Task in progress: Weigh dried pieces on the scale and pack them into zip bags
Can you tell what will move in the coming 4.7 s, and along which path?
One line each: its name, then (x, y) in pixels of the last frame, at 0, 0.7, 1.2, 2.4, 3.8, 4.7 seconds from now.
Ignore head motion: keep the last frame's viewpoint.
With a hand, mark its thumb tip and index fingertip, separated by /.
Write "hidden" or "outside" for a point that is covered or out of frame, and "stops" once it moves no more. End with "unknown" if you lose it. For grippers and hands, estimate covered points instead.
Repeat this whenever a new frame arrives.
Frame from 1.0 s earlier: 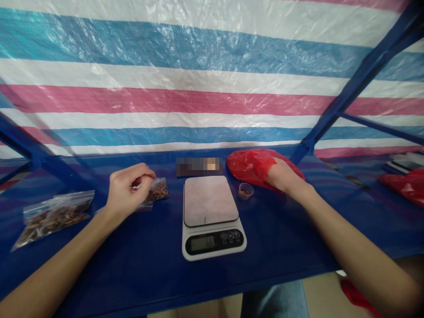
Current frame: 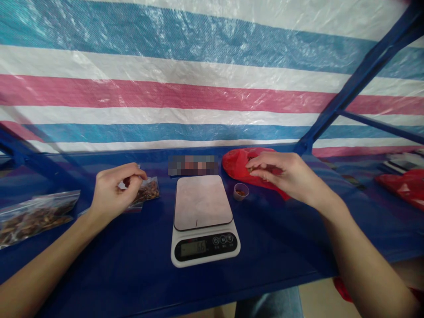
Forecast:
right hand: (252, 170)/(247, 171) (244, 188)/(240, 190) (242, 197)/(237, 196) (261, 170)/(249, 168) (242, 186)/(238, 187) (238, 199)/(232, 188)

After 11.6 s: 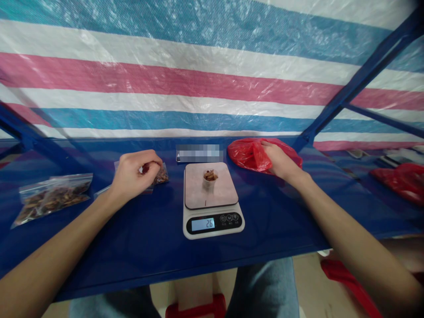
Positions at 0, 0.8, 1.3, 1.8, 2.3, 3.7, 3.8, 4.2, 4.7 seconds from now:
small brown dried piece: hidden hidden hidden (186, 214) (186, 214) (146, 244) (147, 238) (193, 169) (210, 167)
small brown dried piece: hidden hidden hidden (199, 184) (199, 184) (196, 184) (196, 183) (213, 159) (214, 165)
left hand: (154, 162)/(160, 170) (154, 162)/(160, 170) (153, 162)/(160, 171) (152, 162)/(160, 170) (157, 166)/(163, 174) (143, 239)/(149, 249) (144, 234)/(150, 243) (190, 171)/(192, 174) (210, 166)/(212, 168)
right hand: (256, 159)/(251, 159) (274, 129)/(276, 126) (201, 166)/(199, 165) (204, 168)/(202, 167) (209, 157)/(202, 158) (202, 182)/(203, 185) (201, 182)/(202, 185) (215, 160)/(213, 164) (212, 164)/(211, 166)

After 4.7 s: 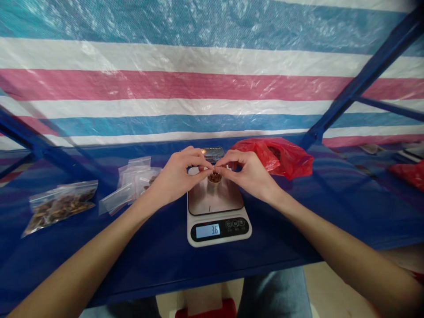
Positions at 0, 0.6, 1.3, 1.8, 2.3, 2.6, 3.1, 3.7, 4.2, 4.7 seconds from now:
left hand: (213, 169)/(215, 172) (215, 177)/(217, 179) (214, 177)/(220, 177) (166, 151)/(167, 178) (171, 161)/(166, 186) (171, 162)/(168, 186) (172, 161)/(168, 186) (171, 161)/(169, 186) stops
right hand: (215, 168)/(214, 170) (217, 176)/(216, 174) (222, 159)/(224, 165) (278, 143)/(278, 155) (261, 158)/(255, 159) (261, 159)/(255, 161) (268, 149)/(261, 154) (268, 151)/(261, 153) (267, 148)/(266, 148) (262, 147)/(258, 148)

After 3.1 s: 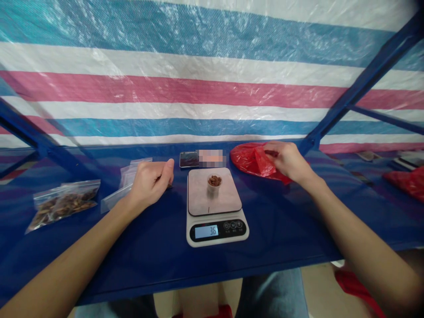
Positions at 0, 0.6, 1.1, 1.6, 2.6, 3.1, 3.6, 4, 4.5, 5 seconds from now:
right hand: (266, 154)/(259, 158) (266, 156)/(259, 158) (266, 153)/(264, 152) (260, 152)/(256, 153) (214, 178)/(214, 189) (213, 177)/(215, 189) (223, 169)/(218, 175) (222, 165)/(220, 168) (219, 174)/(219, 176) (219, 177)/(217, 178)

